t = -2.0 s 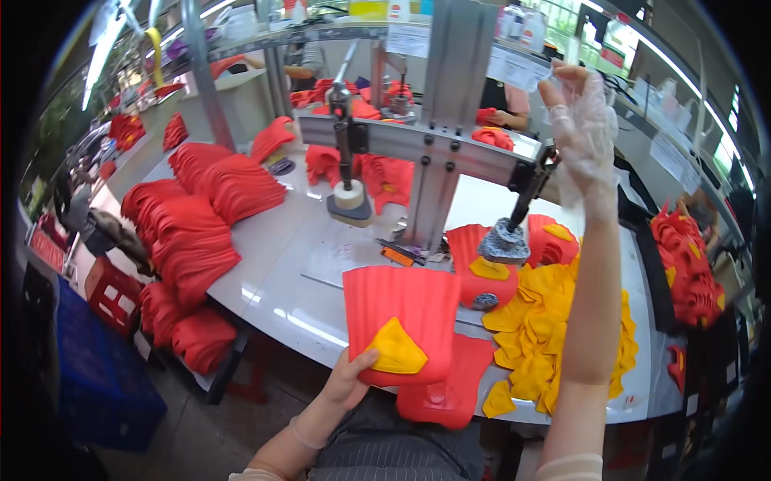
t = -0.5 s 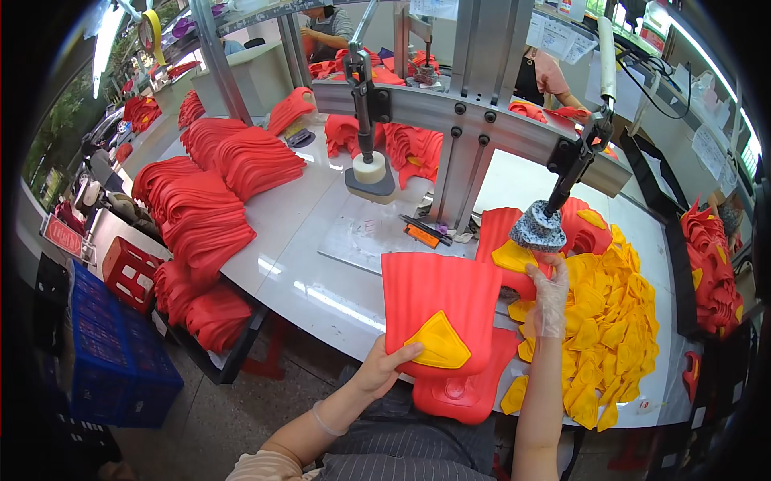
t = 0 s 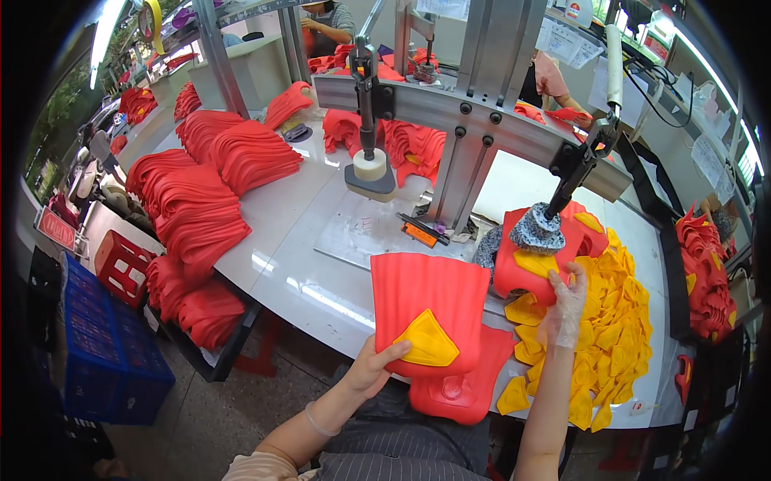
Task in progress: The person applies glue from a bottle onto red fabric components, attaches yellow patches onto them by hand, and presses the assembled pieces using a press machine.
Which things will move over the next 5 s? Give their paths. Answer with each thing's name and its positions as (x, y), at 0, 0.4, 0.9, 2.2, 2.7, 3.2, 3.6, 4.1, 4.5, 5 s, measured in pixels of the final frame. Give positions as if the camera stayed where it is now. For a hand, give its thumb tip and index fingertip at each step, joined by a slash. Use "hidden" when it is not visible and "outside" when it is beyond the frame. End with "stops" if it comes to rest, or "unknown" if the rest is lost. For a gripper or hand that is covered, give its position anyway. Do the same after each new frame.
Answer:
red fabric piece with yellow patch: (532, 255) (587, 241) (581, 224) (574, 216) (567, 210) (579, 218) stops
red fabric piece with yellow patch: (429, 313) (422, 307) (429, 303) (425, 295) (422, 299) (478, 307) (453, 314) (453, 315) (445, 312) (446, 309)
bunch of yellow patches: (528, 310) (528, 310) (528, 310) (528, 310) (528, 310) (528, 310) (561, 268) (570, 278) (580, 274) (619, 282)
left hand: (408, 344)/(414, 320) (393, 336)/(402, 313) (391, 328)/(403, 311) (405, 324)/(411, 306) (401, 327)/(409, 309) (461, 329)/(466, 313) (431, 331)/(437, 314) (427, 327)/(433, 312) stops
right hand: (552, 273)/(567, 263) (607, 251)/(615, 245) (593, 241)/(600, 225) (584, 222)/(587, 198) (574, 239)/(580, 206) (552, 311)/(546, 310) (526, 300)/(550, 261) (540, 284)/(544, 257) (570, 275)/(566, 269) (616, 289)/(614, 281)

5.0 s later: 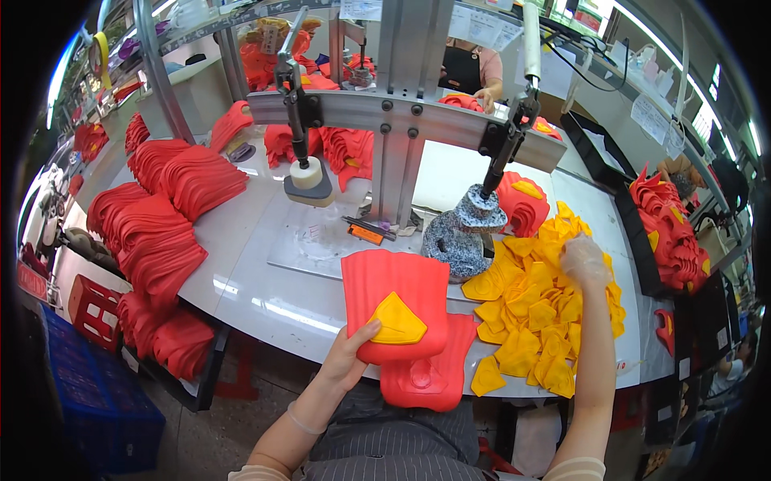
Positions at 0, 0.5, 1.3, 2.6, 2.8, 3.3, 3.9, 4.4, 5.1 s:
red fabric piece with yellow patch: (395, 303) (391, 304) (390, 302) (446, 235) (447, 235) (450, 238) (455, 244) stops
press lever with white handle: (531, 42) (531, 42) (531, 42) hidden hidden hidden (542, 155) (504, 145) (504, 145)
left hand: (376, 324)/(382, 308) (373, 323)/(379, 309) (369, 322)/(378, 307) (445, 234)/(420, 219) (449, 235)/(421, 220) (449, 235)/(414, 216) (425, 205)/(432, 193) (424, 200)/(432, 197) (409, 403)/(418, 376)
right hand: (569, 257)/(566, 249) (483, 299)/(494, 251) (565, 264)/(593, 236) (475, 244)/(492, 231) (477, 242)/(491, 231) (480, 256)/(492, 241) (505, 123)/(544, 102) (463, 211)/(472, 205) (624, 364)/(633, 374)

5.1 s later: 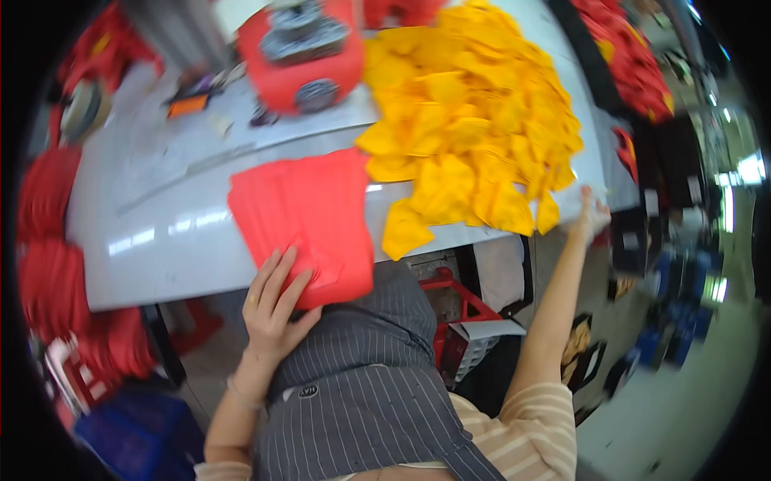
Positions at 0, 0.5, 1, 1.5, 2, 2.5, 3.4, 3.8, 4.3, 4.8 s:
red ribbed fabric piece: (306, 228) (294, 239) (292, 246) (297, 250) (283, 260) (233, 220) (238, 214) (258, 211) (263, 198) (259, 187)
yellow shield-shaped patch: (405, 230) (405, 230) (405, 230) (405, 230) (405, 230) (405, 230) (425, 216) (295, 279) (302, 257) (283, 251)
small white glue bottle: (594, 198) (583, 189) (420, 234) (367, 267) (473, 219) (586, 193) (581, 189) stops
left hand: (317, 305)/(307, 271) (300, 308)/(253, 250) (284, 313)/(250, 263) (303, 315)/(276, 260) (273, 343)/(248, 276) (225, 328)/(210, 260) (266, 309)/(243, 247) (299, 312)/(289, 262) (300, 292)/(292, 248) (272, 278)/(253, 232)
right hand: (587, 189)/(598, 200) (590, 190)/(589, 182) (473, 235)/(431, 210) (366, 292)/(380, 244) (479, 231)/(480, 198) (582, 185)/(598, 193) (433, 239)/(438, 212) (312, 291)/(302, 212) (312, 260)/(294, 202) (309, 274)/(314, 212)

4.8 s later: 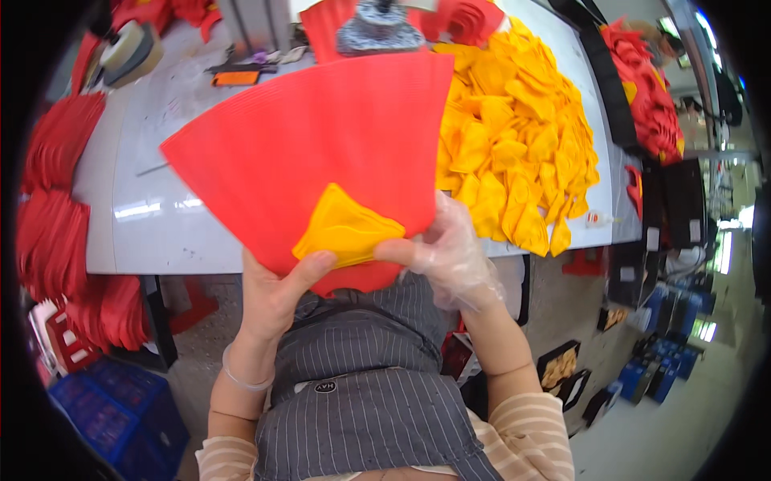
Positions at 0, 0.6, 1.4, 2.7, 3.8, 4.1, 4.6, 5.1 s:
red fabric piece with yellow patch: (361, 30) (361, 30) (361, 30) (460, 0) stops
red ribbed fabric piece: (323, 162) (287, 172) (256, 169) hidden (366, 72) (356, 54) (363, 53) (382, 50)
yellow shield-shaped patch: (345, 228) (293, 220) (270, 206) hidden (374, 86) (367, 51) (376, 49) (394, 47)
left hand: (326, 254)/(310, 206) (272, 240)/(262, 194) (248, 226)/(242, 181) unknown
right hand: (372, 254)/(375, 198) (380, 163)/(405, 110) (473, 17)/(485, 7) (491, 2)/(504, 14) (419, 104)/(425, 77) (399, 62)/(422, 35) (413, 65)/(440, 39) unknown

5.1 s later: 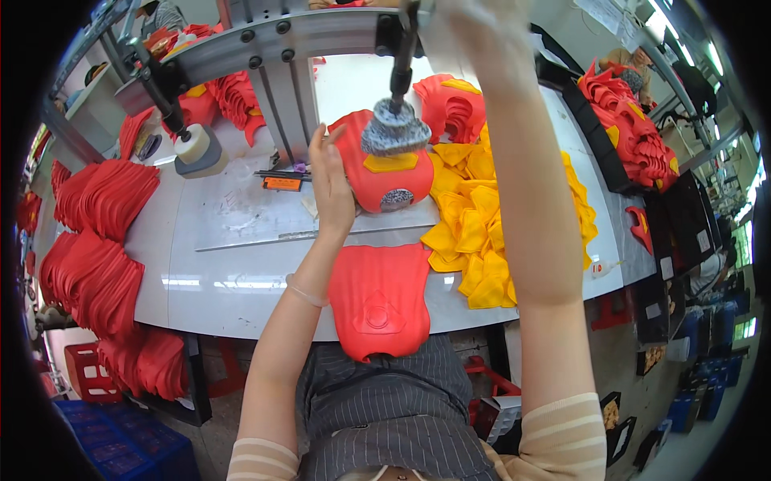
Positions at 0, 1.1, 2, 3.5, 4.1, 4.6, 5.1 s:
red ribbed fabric piece: (379, 301) (379, 301) (369, 295) (348, 291) (346, 286) (346, 276) (341, 278)
yellow shield-shaped patch: hidden hidden hidden hidden (469, 200) (384, 295) (378, 298)
small white glue bottle: (599, 268) (599, 268) (470, 296) (596, 268) (591, 264) stops
press lever with white handle: (455, 17) (396, 114) stops
left hand: (322, 154)/(317, 131) (352, 362)/(352, 329) (357, 341)/(348, 303) (304, 339)/(328, 309) (349, 340)/(345, 300) (365, 336)/(356, 301) (366, 322)/(365, 304)
right hand: outside (592, 264)/(606, 274) (491, 296)/(468, 283) (591, 259)/(606, 268) (469, 236)/(463, 203) (406, 300)/(411, 274) (395, 308)/(405, 283)

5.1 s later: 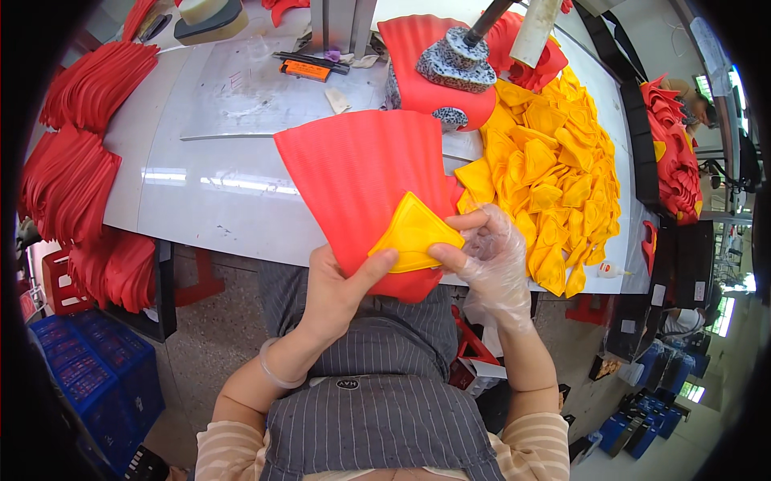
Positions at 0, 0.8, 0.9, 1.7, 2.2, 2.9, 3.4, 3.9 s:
red ribbed fabric piece: (438, 75) (438, 75) (438, 75) (438, 75) (451, 70) (534, 39) (554, 38) (554, 38)
red ribbed fabric piece: (373, 198) (394, 186) (390, 186) (312, 173) (318, 164) (342, 161) (435, 100) (425, 77)
yellow shield-shaped patch: hidden hidden hidden (469, 59) (446, 81) (545, 34) (556, 29) (556, 29)
yellow shield-shaped patch: (414, 236) (407, 247) (402, 248) (316, 209) (319, 198) (349, 194) (454, 113) (446, 78)
left hand: (393, 262)/(394, 238) (377, 260)/(377, 230) (377, 264)/(377, 229) (281, 218)/(294, 182) (291, 207)/(301, 176) (317, 199)/(324, 167) (431, 112)/(413, 90) (433, 75)/(401, 47)
right hand: (432, 253)/(451, 226) (421, 262)/(423, 219) (416, 265)/(419, 216) unknown

